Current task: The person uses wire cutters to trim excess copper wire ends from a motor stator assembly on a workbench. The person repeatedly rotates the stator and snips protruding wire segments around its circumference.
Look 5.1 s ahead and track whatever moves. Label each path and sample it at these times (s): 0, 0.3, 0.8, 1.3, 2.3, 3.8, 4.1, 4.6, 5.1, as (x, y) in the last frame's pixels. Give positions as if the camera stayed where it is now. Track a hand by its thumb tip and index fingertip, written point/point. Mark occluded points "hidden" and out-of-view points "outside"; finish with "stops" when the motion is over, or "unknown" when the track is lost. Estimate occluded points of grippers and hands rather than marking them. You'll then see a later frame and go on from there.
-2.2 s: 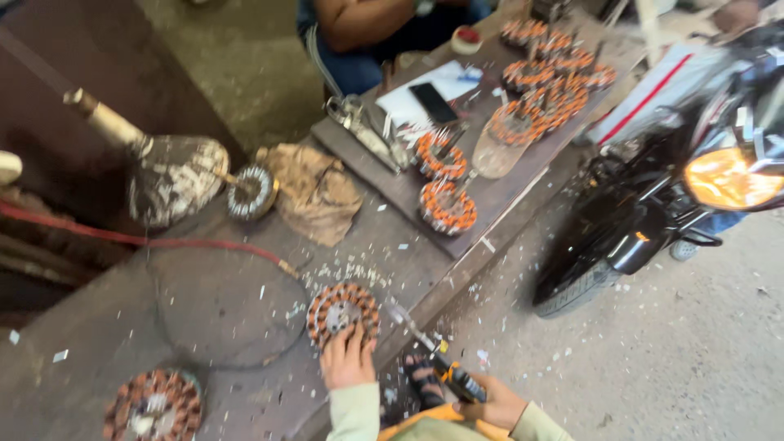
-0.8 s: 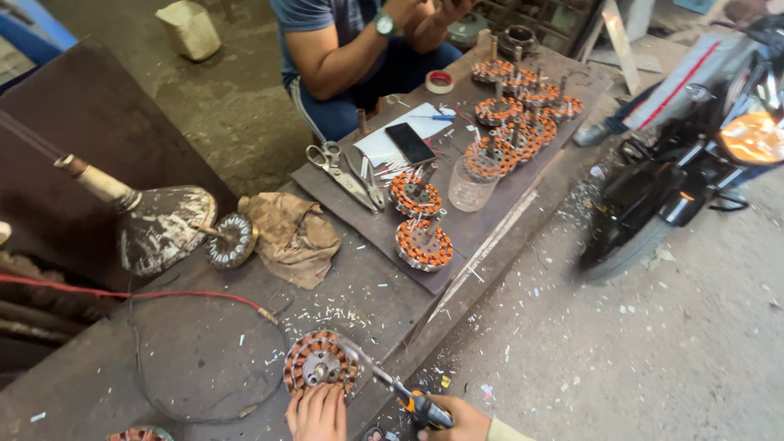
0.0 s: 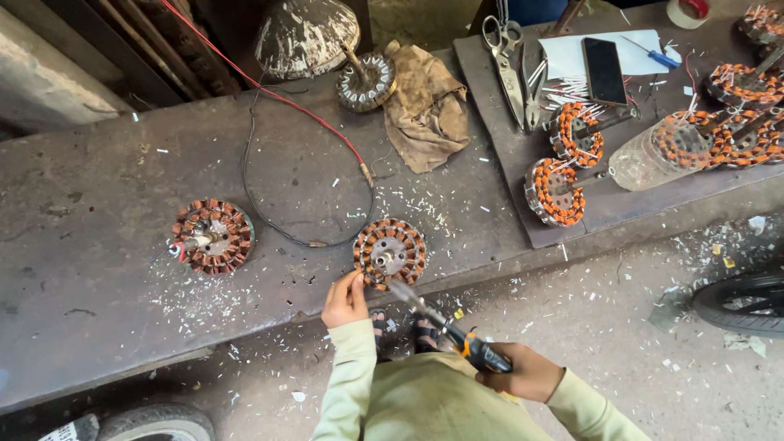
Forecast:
black and orange wire cutters: (456, 334) (439, 337) (438, 343) (453, 341) (427, 333) (432, 306) (434, 299) (435, 326) (450, 339)
left hand: (359, 270)/(356, 262) (369, 278)/(365, 272) (374, 288)/(371, 283) (371, 264)/(367, 259) (370, 272)/(366, 271) (400, 247)/(383, 229) (397, 233)/(375, 219) (407, 227)/(383, 213) (386, 243)/(370, 225)
right hand: (478, 379)/(476, 365) (457, 379)/(460, 369) (457, 390)/(460, 383) (470, 392)/(471, 382) (438, 374)/(439, 370) (479, 328)/(478, 296) (477, 311)/(480, 275) (465, 359)/(471, 327) (482, 388)/(480, 376)

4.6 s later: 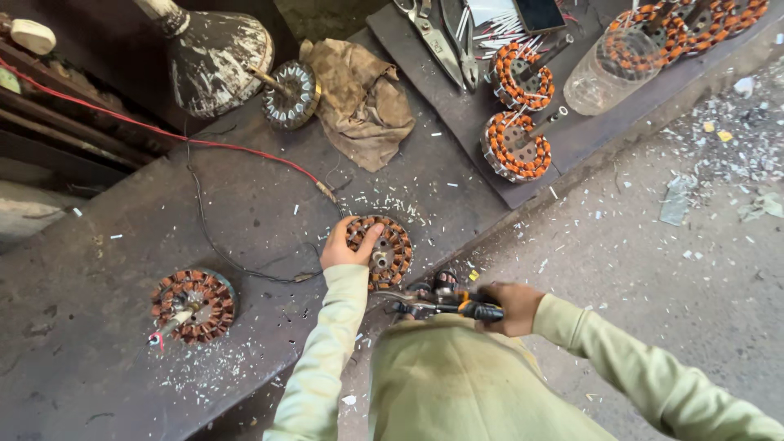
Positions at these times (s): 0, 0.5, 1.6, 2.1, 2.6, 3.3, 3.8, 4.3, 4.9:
copper-wound motor stator: (379, 252) (379, 251) (371, 251) (366, 256) (362, 255) stops
black and orange wire cutters: (443, 305) (460, 314) (446, 299) (444, 296) (496, 305) (455, 303) (438, 290) (471, 307) (453, 302)
left hand: (381, 223)/(355, 216) (366, 247)/(344, 235) (356, 263)/(340, 249) (362, 235)/(344, 210) (377, 281)/(364, 275) (380, 280)/(372, 277) (380, 296)/(376, 294) (379, 270)/(371, 265) (367, 273)/(364, 267)
right hand: (481, 329)/(478, 295) (504, 353)/(500, 339) (482, 320)/(472, 299) (473, 312)/(474, 268) (515, 343)/(504, 304) (486, 336)/(474, 329) (476, 303)/(468, 268) (503, 348)/(481, 318) (489, 332)/(482, 332)

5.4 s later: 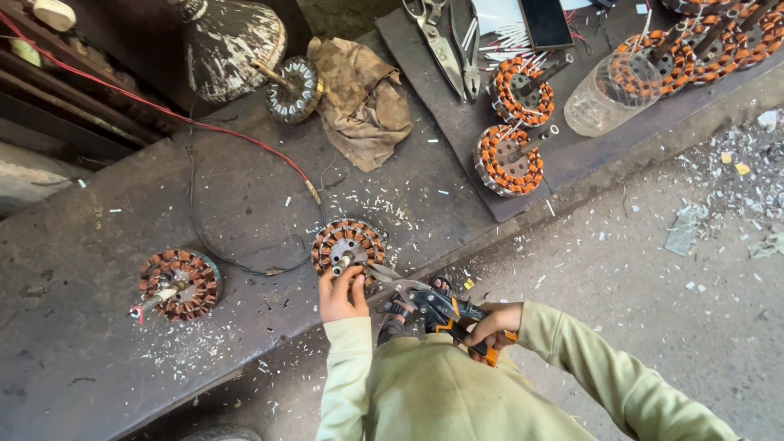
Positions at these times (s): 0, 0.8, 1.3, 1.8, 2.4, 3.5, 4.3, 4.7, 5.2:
copper-wound motor stator: (348, 251) (348, 249) (347, 251) (357, 254) (325, 245) (327, 241) (345, 248) (348, 248) (337, 255)
black and orange wire cutters: (436, 306) (429, 291) (445, 294) (453, 298) (411, 292) (407, 289) (433, 298) (427, 295) (415, 298)
left hand: (360, 275)/(357, 266) (360, 276)/(356, 266) (333, 228)/(313, 211) (341, 226)/(337, 213) (321, 227)/(300, 220) (332, 216)/(312, 205) (349, 223)/(332, 214) (352, 224)/(335, 215) (339, 236)/(317, 224)
right hand: (467, 340)/(454, 339) (467, 312)/(468, 282) (477, 332)/(473, 305) (487, 336)/(495, 331) (443, 320)/(441, 302) (434, 316)/(435, 295) (471, 331)/(470, 318) (461, 330)/(469, 316) (452, 321)/(451, 297)

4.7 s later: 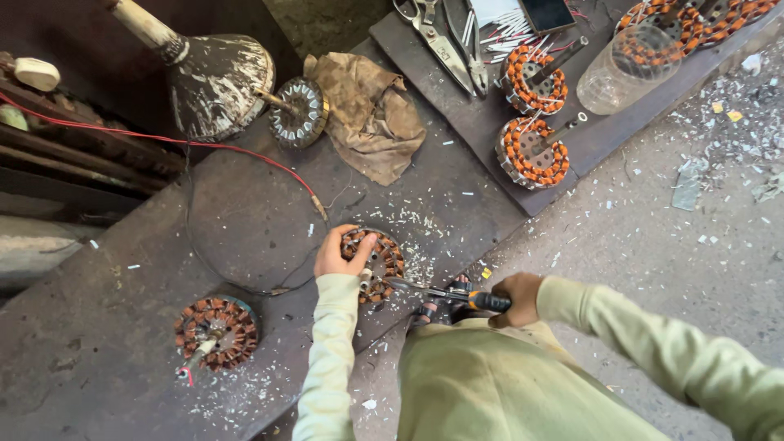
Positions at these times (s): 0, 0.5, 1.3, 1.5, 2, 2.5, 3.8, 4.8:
copper-wound motor stator: (374, 263) (365, 273) (357, 266) (356, 275) (354, 275) (354, 275) (352, 285) (354, 296)
black and orange wire cutters: (456, 295) (444, 300) (435, 291) (428, 297) (438, 290) (442, 301) (439, 312) (446, 312)
left hand: (372, 238)/(352, 231) (363, 253)/(338, 245) (354, 241)/(331, 234) (345, 241)/(322, 238) (59, 258)/outside (37, 293)/outside (337, 261)/(321, 254) (341, 253)/(334, 261)
right hand: (497, 326)/(501, 310) (485, 318)/(479, 293) (473, 313)/(468, 280) (458, 315)/(450, 280) (467, 312)/(454, 276) (460, 329)/(458, 300) (482, 337)/(477, 319) (484, 330)/(484, 317)

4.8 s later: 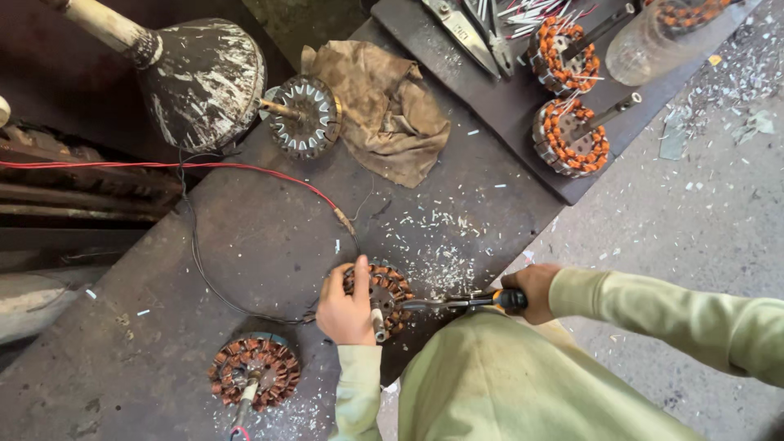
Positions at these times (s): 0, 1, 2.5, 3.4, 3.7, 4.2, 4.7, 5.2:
black and orange wire cutters: (470, 301) (449, 335) (455, 314) (478, 324) (474, 319) (481, 312) (470, 323) (458, 313)
left hand: (362, 260)/(353, 268) (351, 272)/(341, 282) (361, 259)/(348, 267) (342, 268)/(342, 271) (357, 256)/(353, 264) (376, 255)/(367, 263) (387, 270)/(376, 276) (376, 259)/(366, 266)
right hand: (513, 315)/(509, 301) (493, 357)/(492, 320) (497, 334)/(493, 301) (517, 350)/(508, 324) (507, 345)/(508, 329) (522, 337)/(527, 320) (510, 336)/(501, 308) (497, 331)/(489, 298)

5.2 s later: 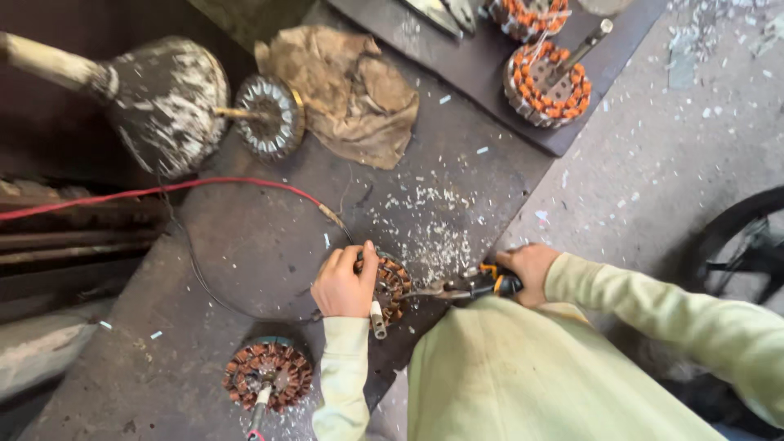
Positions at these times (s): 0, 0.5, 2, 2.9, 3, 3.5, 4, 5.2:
copper-wound motor stator: (380, 287) (383, 292) (386, 283) (397, 291) (396, 290) (391, 288) (384, 287) (380, 284)
black and orange wire cutters: (468, 287) (467, 295) (484, 292) (493, 304) (492, 302) (482, 298) (471, 293) (462, 272)
left hand: (371, 246)/(363, 255) (370, 254)/(365, 261) (381, 248)/(374, 249) (399, 256)/(389, 256) (396, 254)/(386, 254) (387, 250)/(377, 251) (372, 244)/(364, 247) (367, 238)/(360, 244)
right hand: (511, 298)/(498, 267) (511, 307)/(500, 274) (524, 303)/(520, 290) (534, 318)/(533, 310) (531, 320)/(519, 297) (520, 313)/(512, 290) (521, 305)/(512, 282) (508, 282)/(506, 258)

